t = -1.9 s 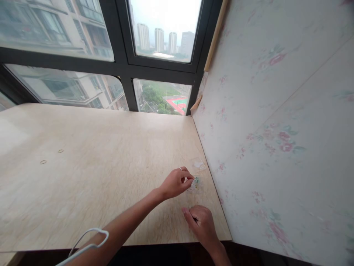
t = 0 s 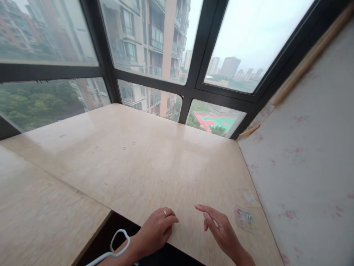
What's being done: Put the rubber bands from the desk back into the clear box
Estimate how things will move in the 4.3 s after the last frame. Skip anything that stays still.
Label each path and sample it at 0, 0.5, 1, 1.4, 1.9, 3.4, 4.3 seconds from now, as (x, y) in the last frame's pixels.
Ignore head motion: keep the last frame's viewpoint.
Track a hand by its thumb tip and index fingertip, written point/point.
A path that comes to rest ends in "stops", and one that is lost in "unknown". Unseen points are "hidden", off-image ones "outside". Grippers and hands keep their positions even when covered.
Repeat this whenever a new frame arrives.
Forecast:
yellow rubber band: (134, 143) (134, 143) (134, 145) (136, 148) (150, 154) (199, 191) (259, 228)
left hand: (169, 224)/(180, 224) (172, 230)/(173, 227) (178, 225)/(174, 228) (175, 222)/(168, 227) (169, 225)/(168, 227) (168, 223)/(173, 226) (169, 224)/(174, 223)
right hand: (205, 215)/(196, 207) (144, 155)/(135, 149) (131, 146)/(133, 145) (137, 148)/(137, 151) (149, 157)/(150, 156) (204, 187)/(202, 187) (261, 227)/(258, 227)

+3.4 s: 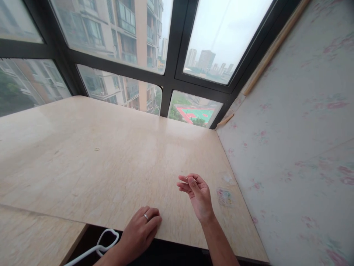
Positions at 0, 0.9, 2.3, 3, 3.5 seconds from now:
yellow rubber band: (185, 183) (237, 203) stops
right hand: (190, 178)/(188, 178) (239, 202)/(236, 202) (234, 201)/(233, 200) stops

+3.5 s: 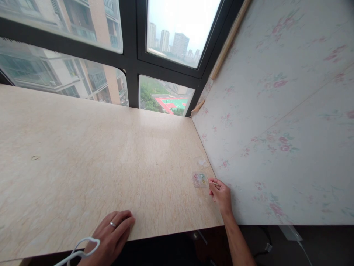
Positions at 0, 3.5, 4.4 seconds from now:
yellow rubber band: (35, 157) (133, 150) (202, 172)
left hand: (129, 225)/(135, 220) (132, 150)/(132, 152) (200, 172)/(201, 174)
right hand: (208, 182)/(208, 180) (197, 195)/(201, 214) (197, 193)/(200, 211)

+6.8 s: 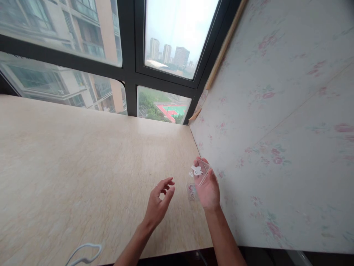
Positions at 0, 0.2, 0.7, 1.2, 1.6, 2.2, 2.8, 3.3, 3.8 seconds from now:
clear box lid with white label: (199, 171) (195, 178) (192, 184) (196, 188) (196, 189) (196, 189) (196, 189) (195, 190) (197, 193)
left hand: (173, 187)/(173, 179) (196, 196)/(181, 169) (190, 195)/(187, 171) (194, 202)/(193, 177) (195, 201)/(194, 178) (195, 201)/(194, 179) (195, 201)/(193, 179) (194, 201)/(191, 178) (165, 213)/(166, 204)
right hand: (211, 169)/(204, 160) (206, 176)/(201, 165) (198, 195)/(201, 171) (201, 196)/(199, 178) unknown

